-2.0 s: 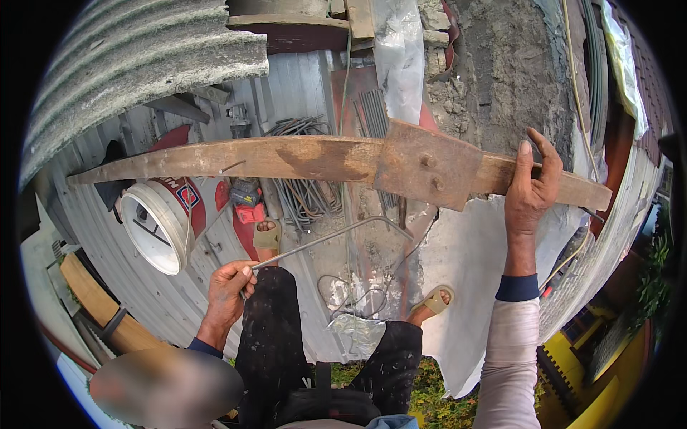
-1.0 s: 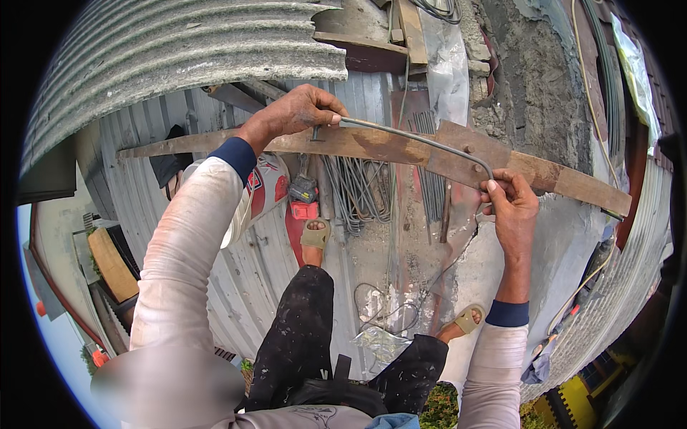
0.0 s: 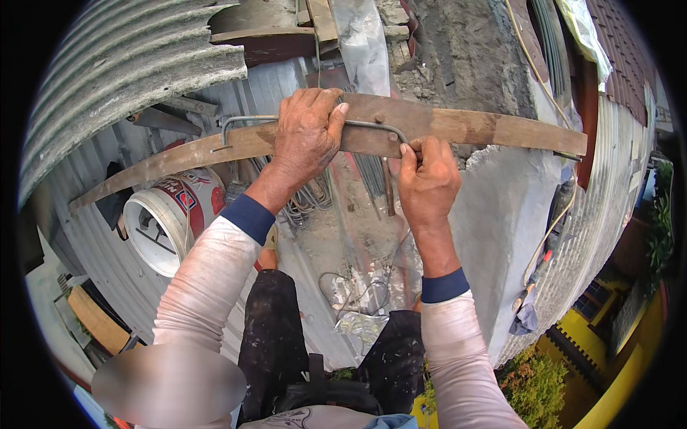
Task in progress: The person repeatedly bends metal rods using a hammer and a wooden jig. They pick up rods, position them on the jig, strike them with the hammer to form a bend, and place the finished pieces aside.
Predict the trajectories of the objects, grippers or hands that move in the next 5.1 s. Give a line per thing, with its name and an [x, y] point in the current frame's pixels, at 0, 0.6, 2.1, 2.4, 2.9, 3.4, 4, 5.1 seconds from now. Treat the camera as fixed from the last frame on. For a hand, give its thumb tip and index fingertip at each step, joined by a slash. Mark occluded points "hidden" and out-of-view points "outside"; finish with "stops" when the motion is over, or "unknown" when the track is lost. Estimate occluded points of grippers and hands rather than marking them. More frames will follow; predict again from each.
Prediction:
rusty hooked bending tool: [388, 184] [388, 184] [480, 227] [464, 161] [471, 132] [463, 160] [462, 156] [454, 168]
left hand: [339, 107]/[335, 100] [357, 83]/[343, 99] [362, 86]/[350, 96] [364, 86]/[351, 100] [366, 86]/[350, 100] [364, 85]/[350, 99] [364, 83]/[350, 96] [354, 78]/[338, 95]
right hand: [406, 151]/[413, 151] [418, 172]/[427, 171] [494, 257]/[500, 268] [505, 174]/[530, 181] [517, 134]/[527, 114] [502, 177]/[520, 168] [501, 170]/[524, 170] [474, 188]/[509, 201]

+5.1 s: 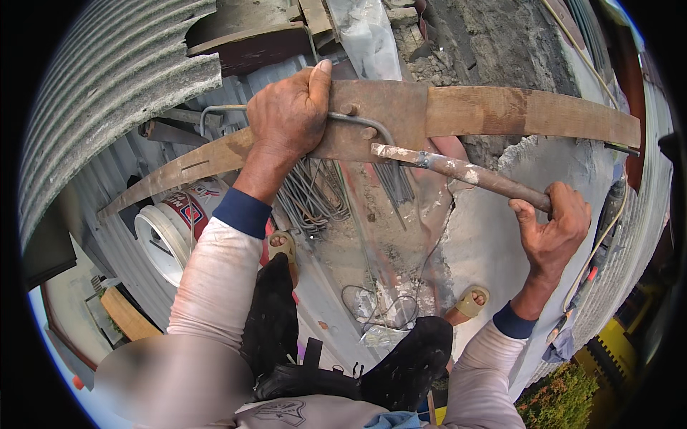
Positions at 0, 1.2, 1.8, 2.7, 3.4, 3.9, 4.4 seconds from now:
thin steel rod: [324, 114] [320, 105] [313, 118] [317, 127] [319, 125] [307, 124] [276, 144]
rusty hooked bending tool: [467, 173] [450, 98] [455, 88] [450, 105] [464, 106] [470, 99] [550, 95]
left hand: [326, 65]/[319, 89] [349, 74]/[334, 84] [353, 114]/[329, 77] [347, 160]/[322, 74] [336, 158]/[318, 76] [274, 135]/[272, 124] [230, 169]/[220, 157]
right hand: [504, 198]/[551, 214] [403, 169]/[407, 178] [410, 165]/[416, 186] [398, 174]/[406, 184] [400, 177]/[406, 188] [400, 173]/[405, 180] [410, 208]/[413, 202]

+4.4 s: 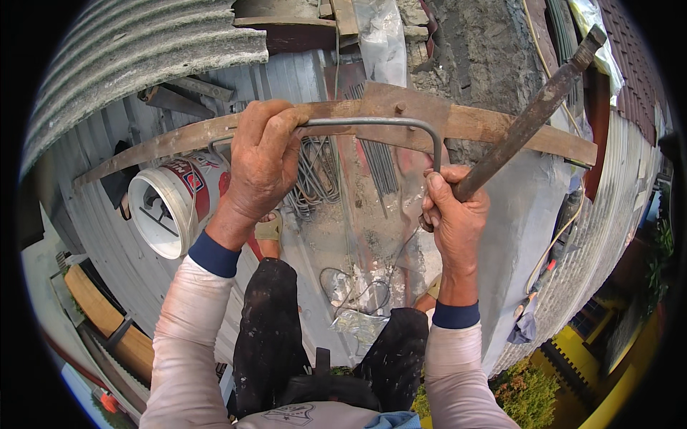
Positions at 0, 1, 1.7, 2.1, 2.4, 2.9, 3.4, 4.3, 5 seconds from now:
thin steel rod: [349, 120] [287, 162] hidden hidden hidden hidden hidden hidden hidden
rusty hooked bending tool: [528, 123] [407, 253] [411, 247] [415, 247] [422, 251] [433, 251] [498, 249] [467, 79] [451, 76]
thin steel rod: hidden [368, 162] [368, 162] [368, 162] [368, 162] [364, 164] [348, 228] [325, 106] [336, 92]
left hand: [300, 132]/[305, 119] [293, 162]/[291, 161] [296, 167]/[294, 165] [301, 154]/[293, 158] [363, 165]/[355, 167] [364, 164]/[363, 163] [329, 229]/[335, 221] [327, 105]/[336, 99] [331, 96]/[298, 83]
right hand: [433, 180]/[433, 178] [386, 273]/[383, 273] [390, 268]/[384, 268] [393, 269]/[387, 270] [398, 273]/[392, 274] [407, 276]/[400, 277] [447, 259]/[446, 254] [450, 135]/[448, 120] [439, 135]/[439, 126]

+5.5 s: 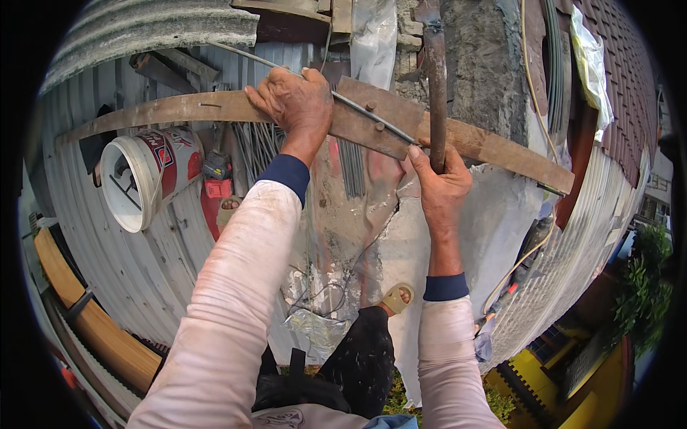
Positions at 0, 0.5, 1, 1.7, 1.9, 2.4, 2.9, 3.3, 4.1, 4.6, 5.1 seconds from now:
rusty hooked bending tool: [437, 91] [468, 134] [450, 105] [451, 106] [449, 106] [452, 131] [445, 166] [445, 159] [446, 161] [442, 164] [433, 179]
left hand: [307, 71]/[287, 75] [305, 73]/[285, 76] [303, 75]/[284, 77] [298, 75]/[278, 75] [293, 74]/[276, 74] [284, 83]/[280, 79] [297, 75]/[263, 73] [301, 70]/[264, 70] [294, 73]/[267, 70] [295, 71]/[257, 70] [293, 66]/[256, 67]
right hand: [426, 150]/[424, 151] [517, 117]/[525, 135] [478, 63]/[489, 67] [481, 96]/[503, 81] [481, 104]/[509, 84] [483, 139]/[518, 131] [468, 190]/[501, 205] [470, 181]/[500, 187] [469, 183]/[499, 189] [472, 189]/[502, 203] [452, 210]/[481, 236]

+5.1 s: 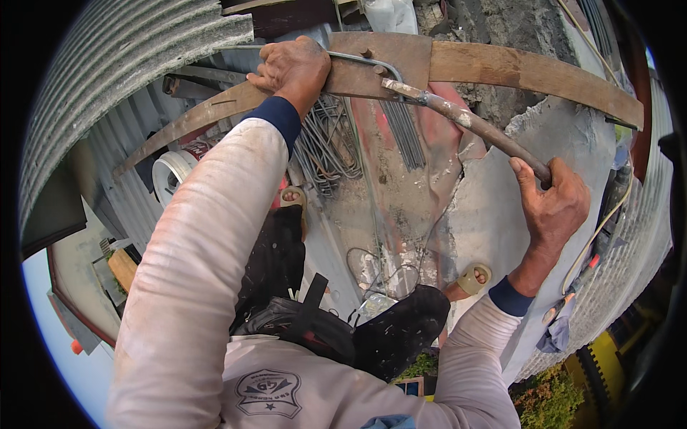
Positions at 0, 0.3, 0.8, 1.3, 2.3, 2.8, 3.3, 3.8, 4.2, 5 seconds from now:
rusty hooked bending tool: [478, 125] [458, 147] [495, 118] [649, 135] outside [450, 3] [434, 28] [462, 16] [459, 24] [520, 39]
thin steel rod: [324, 53] [330, 51] [317, 50] outside [321, 62] [326, 70] [319, 52] [318, 52] [324, 55] [326, 56]
left hand: [301, 46]/[266, 58] [309, 41]/[275, 56] [288, 41]/[295, 52] outside [339, 61]/[341, 56] [341, 69]/[343, 65] [341, 59]/[342, 54] [334, 28]/[327, 45] [340, 22]/[331, 48] [343, 25]/[332, 50]
right hand: [508, 161]/[549, 191] [476, 196]/[506, 237] [515, 177]/[525, 218] [577, 189]/[560, 220] [460, 43]/[467, 49] [457, 67]/[471, 73] [454, 85]/[473, 97] [449, 88]/[458, 90] [450, 90]/[458, 91] [549, 79]/[545, 111]

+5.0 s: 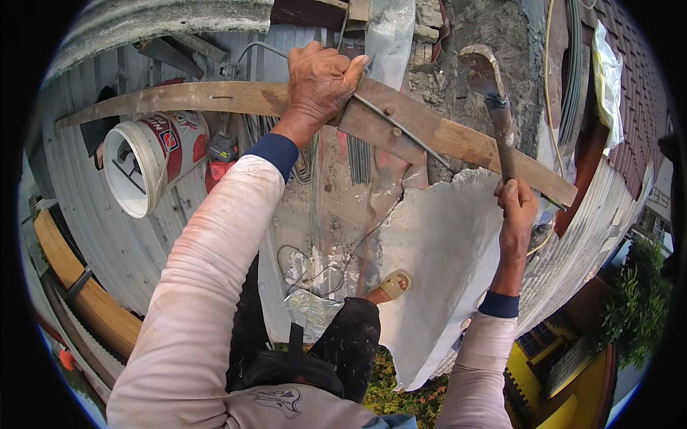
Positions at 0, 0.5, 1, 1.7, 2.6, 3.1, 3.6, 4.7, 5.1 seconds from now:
rusty hooked bending tool: [503, 134] [477, 128] [464, 109] [470, 113] [445, 178] [425, 196] [513, 95] [521, 82] [528, 90]
thin steel rod: [338, 85] [342, 85] [338, 83] [336, 81] [346, 89] [355, 93] [352, 89] hidden hidden
left hand: [367, 62]/[345, 80] [367, 59]/[343, 74] [368, 62]/[343, 75] [360, 57]/[337, 70] [358, 52]/[332, 66] [367, 56]/[341, 74] [367, 58]/[347, 76] [270, 149]/[265, 143] [311, 149]/[310, 147]
right hand: [512, 174]/[498, 188] [521, 105]/[529, 116] [497, 69]/[507, 70] [497, 114]/[524, 93] [460, 199]/[492, 222] [432, 230]/[448, 258] [475, 124]/[490, 146] [495, 127]/[505, 140] [507, 132]/[516, 144]

